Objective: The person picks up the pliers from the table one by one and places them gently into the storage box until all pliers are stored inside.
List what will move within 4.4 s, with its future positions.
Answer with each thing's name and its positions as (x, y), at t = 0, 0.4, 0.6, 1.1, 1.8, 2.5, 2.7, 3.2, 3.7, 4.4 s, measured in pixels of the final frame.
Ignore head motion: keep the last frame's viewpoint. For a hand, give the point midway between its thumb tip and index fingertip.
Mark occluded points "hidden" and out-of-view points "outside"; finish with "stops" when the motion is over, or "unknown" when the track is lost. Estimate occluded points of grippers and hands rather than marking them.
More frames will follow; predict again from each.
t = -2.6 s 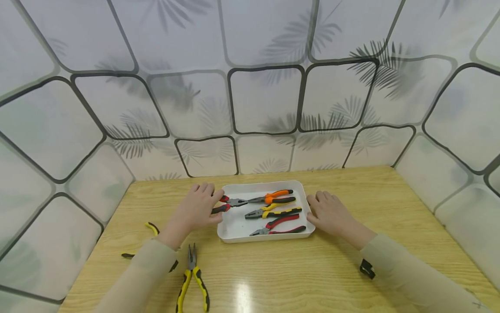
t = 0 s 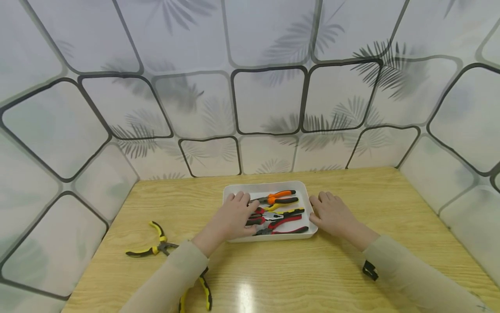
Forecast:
red and black combination pliers: (261, 216) (264, 218) (266, 219) (268, 220) (269, 223) stops

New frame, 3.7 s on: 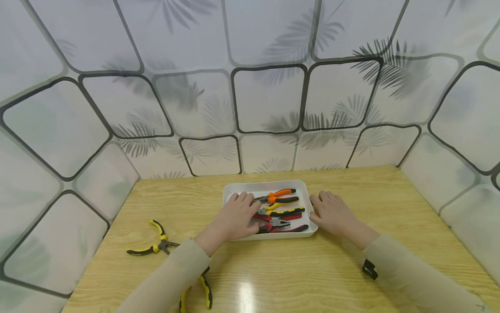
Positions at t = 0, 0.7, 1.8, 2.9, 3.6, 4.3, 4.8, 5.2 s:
left hand: (256, 217) (252, 218) (242, 219) (232, 217) (223, 214) (214, 215) (207, 215) (202, 216)

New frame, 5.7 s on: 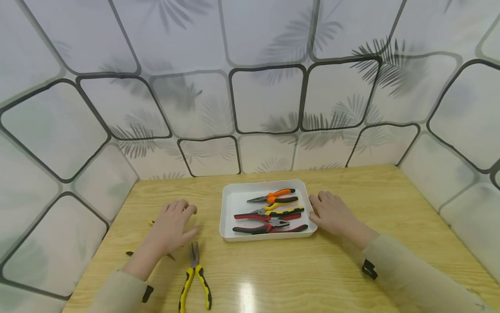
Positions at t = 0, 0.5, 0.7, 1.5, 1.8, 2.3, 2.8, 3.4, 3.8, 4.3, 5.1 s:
left hand: (197, 219) (188, 222) (186, 223) (173, 227) (169, 228) (161, 231) (160, 235) (163, 239) (163, 242) stops

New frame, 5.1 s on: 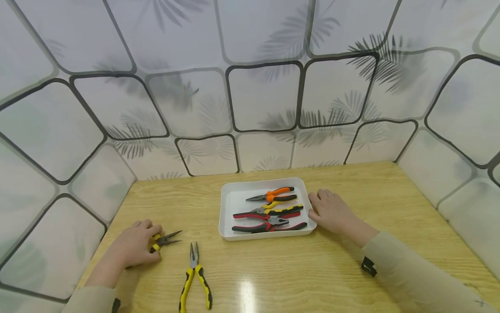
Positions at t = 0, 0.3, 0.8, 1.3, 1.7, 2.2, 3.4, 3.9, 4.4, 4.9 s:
small yellow and black needle-nose pliers: (157, 243) (157, 240) (157, 235) (159, 231) (162, 228) (168, 223) (183, 216) (188, 214) (195, 213) (203, 212)
left hand: (162, 245) (161, 243) (161, 237) (163, 231) (165, 229) (170, 224) (184, 217) (188, 216) (195, 215) (204, 211)

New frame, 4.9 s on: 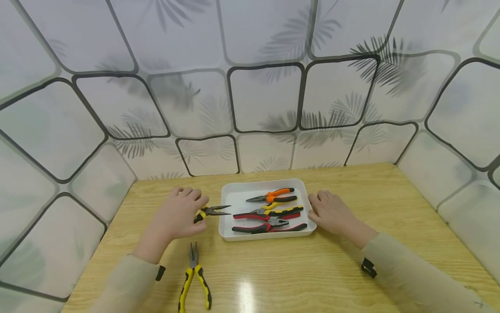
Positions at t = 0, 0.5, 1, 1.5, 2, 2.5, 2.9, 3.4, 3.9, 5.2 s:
small yellow and black needle-nose pliers: (203, 212) (209, 211) (215, 209) (221, 209) (230, 211) (236, 212) (240, 212) (245, 213) (252, 212) (260, 209)
left hand: (204, 212) (208, 212) (216, 209) (222, 211) (230, 213) (236, 214) (239, 214) (246, 214) (252, 213) (263, 208)

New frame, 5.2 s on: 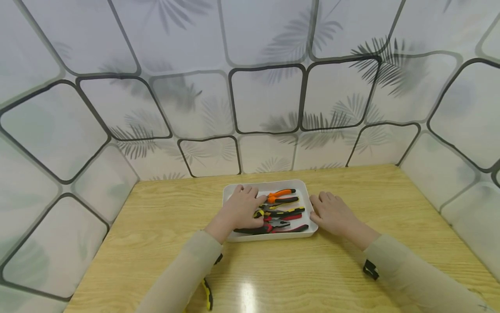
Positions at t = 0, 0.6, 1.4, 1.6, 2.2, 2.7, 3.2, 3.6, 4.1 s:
left hand: (265, 209) (264, 208) (265, 205) (264, 205) (263, 204) (262, 205) (258, 208) (256, 209) (254, 210)

